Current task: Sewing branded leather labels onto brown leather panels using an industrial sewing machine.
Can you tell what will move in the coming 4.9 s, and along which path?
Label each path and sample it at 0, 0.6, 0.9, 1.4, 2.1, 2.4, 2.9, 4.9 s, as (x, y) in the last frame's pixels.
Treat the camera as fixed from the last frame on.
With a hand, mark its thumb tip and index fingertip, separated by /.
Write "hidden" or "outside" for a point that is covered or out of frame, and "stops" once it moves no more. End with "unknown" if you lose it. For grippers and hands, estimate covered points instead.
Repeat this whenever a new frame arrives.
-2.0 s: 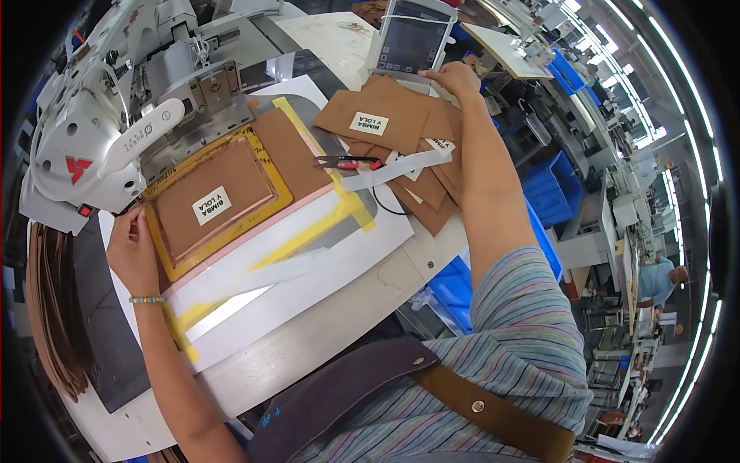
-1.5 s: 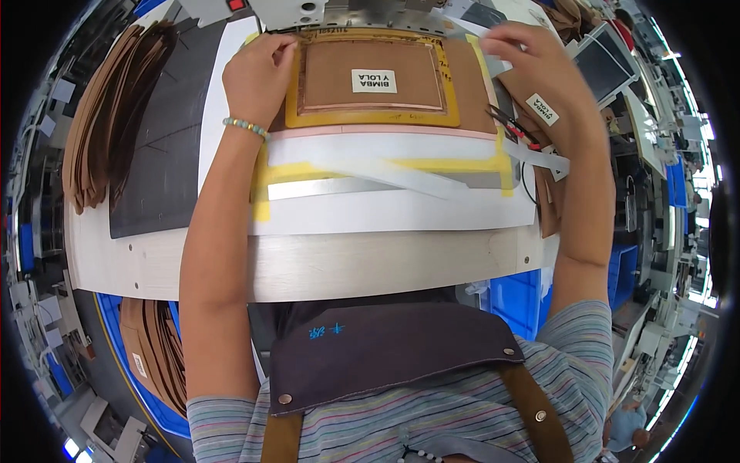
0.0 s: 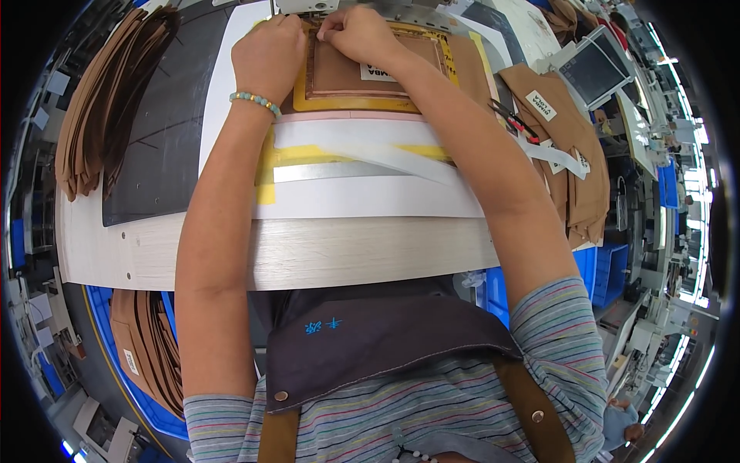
left hand: (298, 27)/(294, 29) (305, 28)/(303, 27) (306, 26)/(301, 24) (320, 51)/(319, 46) (305, 41)/(300, 40) (303, 39)/(297, 40) (270, 43)/(264, 45) unknown
right hand: (328, 34)/(325, 37) (342, 20)/(345, 22) (330, 31)/(332, 28) (355, 76)/(358, 80) (326, 33)/(330, 29) (334, 31)/(338, 31) (516, 54)/(513, 50) (605, 90)/(604, 96)

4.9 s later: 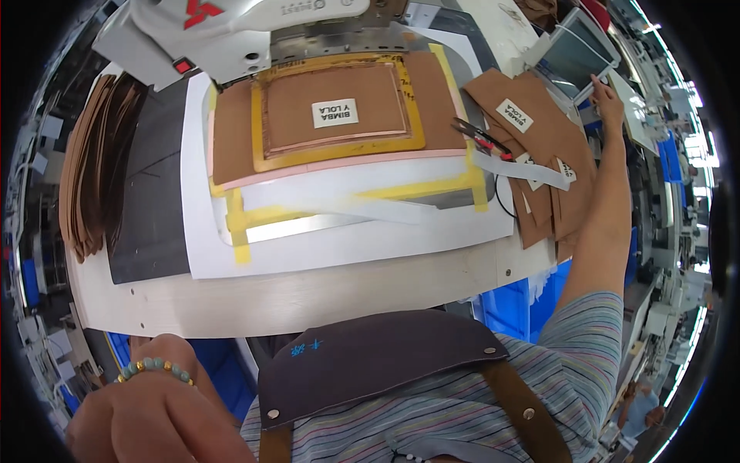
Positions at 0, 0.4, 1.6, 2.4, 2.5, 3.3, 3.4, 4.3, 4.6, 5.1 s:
brown leather panel with branded label: (334, 113) (334, 113) (334, 113) (334, 113) (334, 113) (314, 71) (310, 70) (311, 68) (312, 68) (318, 94)
white sewing template with yellow frame: (347, 171) (347, 171) (347, 171) (347, 171) (347, 171) (324, 114) (319, 113) (317, 117) (316, 118) (328, 145)
right hand: (587, 74)/(588, 80) (583, 75)/(586, 83) (587, 84)/(581, 94) (557, 94)/(568, 104) (559, 93)/(576, 107) (286, 62)/(271, 57) (282, 63)/(268, 58) (278, 66)/(263, 62) (278, 67)/(264, 65) (297, 79)/(270, 76)

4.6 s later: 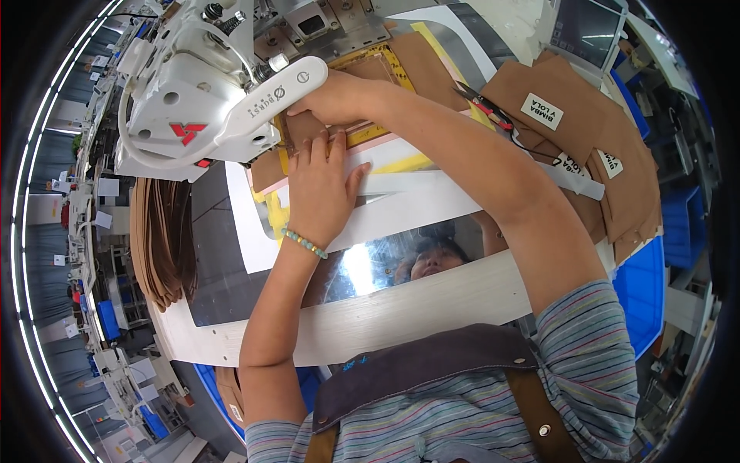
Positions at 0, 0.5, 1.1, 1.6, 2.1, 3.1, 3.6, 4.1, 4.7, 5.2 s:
brown leather panel with branded label: (332, 106) (345, 130) (358, 158) (362, 158) (357, 165) (358, 163) (365, 159) stops
short translucent plastic strip: (571, 182) (571, 182) (571, 182) (571, 182) (557, 225) hidden hidden hidden hidden hidden
white sewing template with yellow frame: (353, 150) (370, 176) (384, 212) (390, 212) (385, 214) (380, 218) (386, 213) stops
left hand: (360, 164)/(338, 130) (358, 173)/(337, 141) (363, 207)/(342, 169) (313, 256)/(311, 227) (356, 277)/(361, 241) (308, 202)/(301, 172) (334, 192)/(327, 157) (371, 172)/(372, 142) (363, 162)/(361, 134) (385, 166)/(379, 128)
right hand: (300, 113)/(287, 113) (320, 121)/(296, 123) (334, 151)/(307, 154) (539, 113)/(512, 74) (535, 232)/(538, 222) (421, 155)/(416, 141) (432, 138)/(403, 115) (409, 104)/(405, 89) (402, 98)/(406, 98) (397, 103)/(416, 102)

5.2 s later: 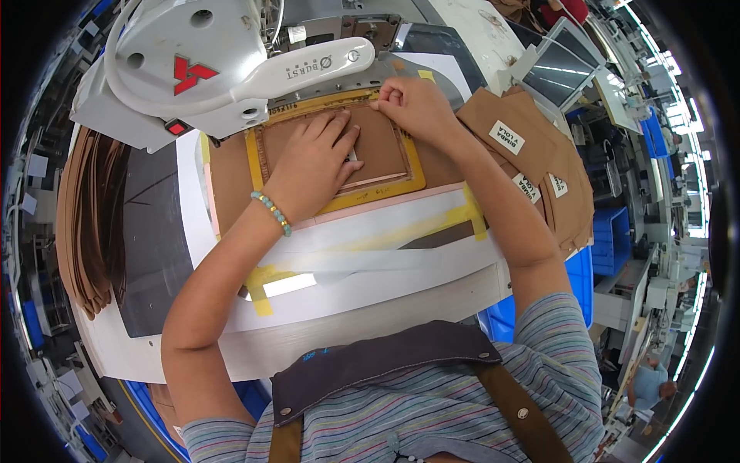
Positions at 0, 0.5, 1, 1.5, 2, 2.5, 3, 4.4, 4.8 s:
brown leather panel with branded label: (335, 154) (336, 154) (334, 158) (331, 159) (318, 163) (284, 169) (256, 176) (223, 188) (223, 181)
white sewing template with yellow frame: (347, 214) (347, 213) (348, 214) (344, 217) (335, 220) (303, 227) (277, 233) (249, 243) (247, 233)
left hand: (353, 166)/(354, 127) (358, 165)/(358, 125) (323, 183)/(322, 142) (322, 183)/(315, 143) (332, 184)/(321, 147) (325, 184)/(313, 146) (302, 187)/(290, 150) (260, 241)/(268, 194) (258, 224)/(268, 186)
right hand: (374, 106)/(390, 108) (402, 132)/(383, 118) (398, 135)/(383, 118) (402, 136)/(382, 116) (388, 138)/(366, 120) (355, 141)/(334, 127) (320, 148)/(303, 135) (306, 218)/(280, 204) (306, 191)/(288, 172)

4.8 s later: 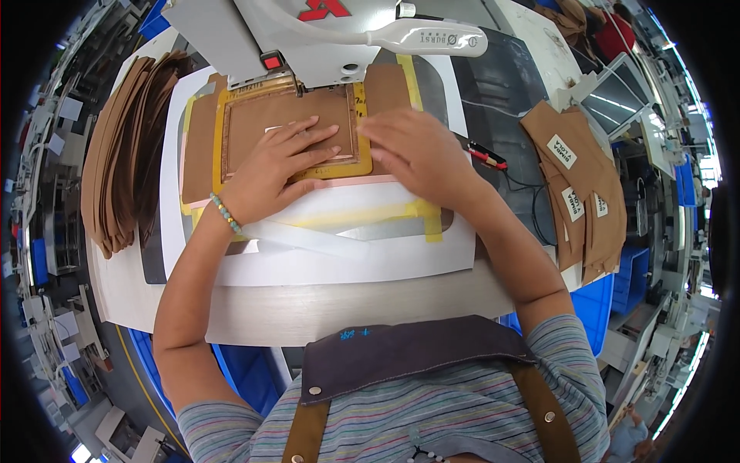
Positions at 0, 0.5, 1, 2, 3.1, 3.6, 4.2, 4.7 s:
brown leather panel with branded label: (291, 134) (291, 112) (288, 96) (280, 94) (284, 95) (139, 369) (178, 374) (178, 374)
short translucent plastic strip: hidden hidden hidden hidden (421, 153) (437, 157) (454, 161) (437, 76)
white sewing template with yellow frame: (301, 194) (299, 162) (297, 133) (402, 136) stops
left hand: (319, 185)/(336, 149) (321, 153)/(335, 122) (318, 121)/(327, 98) (202, 113)/(192, 96) (190, 106)/(189, 127) (129, 410)/(117, 404) (167, 395)/(152, 403) (314, 173)/(319, 134)
right hand: (377, 160)/(363, 138) (401, 124)/(393, 113) (396, 129)/(388, 120) (465, 154)/(458, 141) (428, 153)/(424, 144) (450, 139)/(449, 140) (442, 148)/(440, 146) (437, 73)/(433, 67)

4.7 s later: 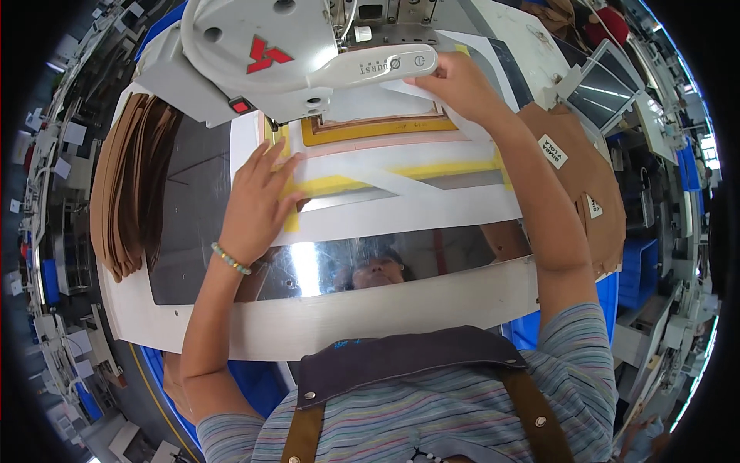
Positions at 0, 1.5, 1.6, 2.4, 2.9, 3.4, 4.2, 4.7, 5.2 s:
plain brown leather panel: hidden hidden hidden hidden hidden (102, 195) (181, 187) (213, 184) (240, 160)
left hand: (294, 194)/(295, 157) (323, 172)/(305, 134) (323, 173)/(304, 135) (323, 172)/(304, 136) (327, 172)/(308, 141) (120, 149)/(115, 143) (191, 239)/(188, 244) (191, 261)/(190, 256) (177, 249)/(181, 224)
right hand: (405, 85)/(403, 78) (433, 95)/(428, 95) (433, 99)/(430, 100) (412, 72)/(408, 72) (356, 97)/(355, 102) (445, 95)/(431, 94) (374, 162)/(355, 156) (293, 205)/(282, 202) (345, 173)/(336, 167)

